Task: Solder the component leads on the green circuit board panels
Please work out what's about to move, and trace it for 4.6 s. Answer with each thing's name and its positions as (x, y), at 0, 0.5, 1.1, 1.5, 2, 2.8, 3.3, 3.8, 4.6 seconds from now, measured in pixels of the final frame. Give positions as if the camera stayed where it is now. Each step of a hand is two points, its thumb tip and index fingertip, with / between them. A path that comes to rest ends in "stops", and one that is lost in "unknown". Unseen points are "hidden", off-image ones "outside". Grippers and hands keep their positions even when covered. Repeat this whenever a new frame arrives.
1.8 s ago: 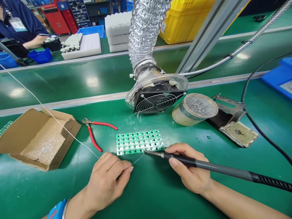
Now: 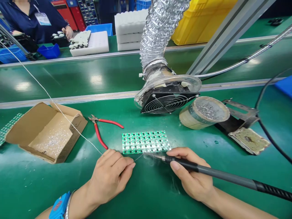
black and gray soldering iron: (213, 172) (218, 166) (215, 173) (216, 174) (213, 173) (215, 172) (211, 169) (206, 171) (211, 174)
left hand: (130, 163)/(133, 164) (132, 164)/(134, 164) (134, 163)/(136, 164) (135, 164)/(136, 164) (135, 163)/(137, 162) (131, 165)/(134, 164) (129, 164)/(130, 166) (132, 163)/(132, 165) (130, 176)/(130, 180)
right hand: (171, 161)/(168, 156) (179, 154)/(176, 149) (172, 161)/(170, 156) (173, 163)/(171, 157) (171, 162)/(169, 157) (177, 161)/(171, 156) (171, 160)/(167, 156) (167, 162)/(164, 158) (170, 165)/(166, 161)

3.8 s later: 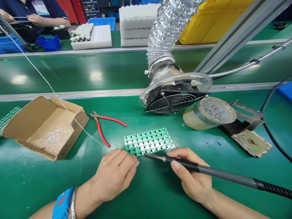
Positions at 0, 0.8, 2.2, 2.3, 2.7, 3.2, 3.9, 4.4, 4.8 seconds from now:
black and gray soldering iron: (214, 172) (219, 176) (217, 176) (217, 176) (211, 175) (211, 180) (211, 178) (204, 176) (208, 179)
thin silver solder wire: (71, 114) (69, 121) (69, 118) (69, 118) (69, 117) (68, 118) (67, 116) (67, 117) (65, 117)
left hand: (135, 162)/(135, 164) (133, 175)/(134, 179) (134, 165)/(134, 169) (133, 166)/(134, 169) (133, 165)/(134, 169) (132, 166)/(132, 169) (130, 163)/(132, 165) (129, 164)/(132, 166) (128, 164)/(130, 166)
right hand: (172, 161)/(169, 157) (176, 165)/(171, 160) (173, 162)/(170, 157) (173, 163)/(170, 158) (170, 163)/(167, 159) (168, 166)/(165, 161) (168, 166)/(166, 160) (163, 165)/(161, 160) (167, 166)/(163, 159)

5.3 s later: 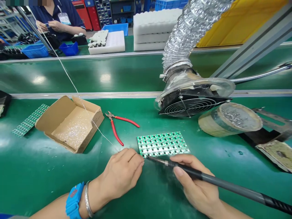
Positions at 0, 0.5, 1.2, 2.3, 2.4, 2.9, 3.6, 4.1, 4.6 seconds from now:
black and gray soldering iron: (216, 181) (221, 182) (222, 180) (213, 175) (211, 176) (228, 174) (208, 191) (208, 176) (223, 163)
thin silver solder wire: (87, 109) (85, 112) (90, 100) (84, 107) (84, 107) (81, 109) (91, 86) (79, 84) (98, 87)
left hand: (140, 162)/(141, 165) (137, 159)/(138, 162) (138, 156)/(145, 154) (139, 156)/(143, 154) (139, 155)/(142, 153) (138, 151)/(142, 149) (165, 164)/(173, 166) (152, 163)/(154, 164) (135, 157)/(136, 160)
right hand: (174, 167)/(172, 161) (181, 164)/(179, 158) (179, 162)/(176, 156) (171, 161)/(168, 155) (169, 161)/(167, 155) (185, 155)/(184, 147) (179, 163)/(172, 158) (183, 155)/(177, 153) (179, 151)/(179, 147)

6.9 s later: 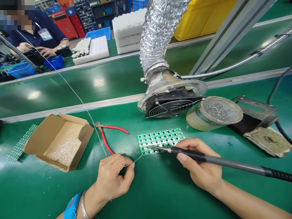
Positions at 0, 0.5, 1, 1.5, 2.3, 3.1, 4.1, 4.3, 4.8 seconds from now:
black and gray soldering iron: (218, 161) (207, 158) (213, 158) (207, 154) (230, 144) (195, 141) (194, 143) (201, 143) (198, 144)
thin silver solder wire: (84, 106) (85, 107) (85, 107) (85, 108) (84, 108) (78, 108) (81, 109) (81, 108) (83, 108)
right hand: (177, 152)/(178, 148) (169, 154)/(167, 152) (173, 154)/(171, 152) (170, 152)/(168, 151) (190, 138)/(189, 135) (160, 145)/(160, 145) (160, 147)/(159, 145) (164, 146)/(163, 145) (164, 147)/(163, 145)

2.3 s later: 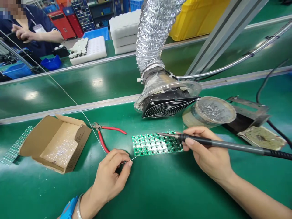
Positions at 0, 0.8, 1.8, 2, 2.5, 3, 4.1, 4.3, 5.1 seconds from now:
black and gray soldering iron: (224, 144) (190, 141) (189, 143) (195, 143) (193, 144) (194, 143) (218, 144) (214, 145) (216, 143)
thin silver solder wire: (80, 109) (75, 109) (77, 110) (77, 109) (79, 109) (81, 108) (91, 100) (90, 101) (92, 102)
left hand: (128, 162)/(130, 162) (124, 165)/(125, 168) (126, 162)/(127, 164) (127, 162)/(129, 166) (129, 161)/(130, 164) (130, 160)/(131, 163) (140, 150)/(141, 153) (138, 151)/(139, 154) (141, 151)/(142, 153)
right hand: (185, 138)/(185, 135) (157, 145)/(156, 145) (157, 147)/(155, 146) (160, 146)/(160, 145) (160, 147)/(159, 145) (161, 147)/(160, 146) (178, 141)/(178, 139) (174, 142)/(173, 140) (177, 141)/(176, 140)

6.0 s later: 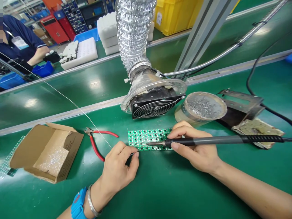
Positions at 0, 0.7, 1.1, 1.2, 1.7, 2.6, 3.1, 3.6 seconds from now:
black and gray soldering iron: (210, 141) (212, 140) (213, 140) (213, 140) (221, 140) (215, 140) (223, 138) (220, 138)
thin silver solder wire: (80, 109) (82, 111) (83, 113) (83, 113) (83, 114) (85, 115) (86, 115) (88, 115)
left hand: (135, 153)/(137, 152) (137, 154)/(139, 150) (138, 154)/(140, 155) (138, 154)/(140, 155) (138, 154)/(141, 151) (140, 156)/(143, 155) (143, 155)/(146, 154) (146, 155)/(149, 153)
right hand: (172, 142)/(170, 140) (172, 142)/(171, 140) (174, 141)/(173, 141) (173, 142)/(172, 141) (178, 141)/(177, 139) (175, 142)/(175, 141) (180, 140)/(180, 140) (179, 141)/(179, 140)

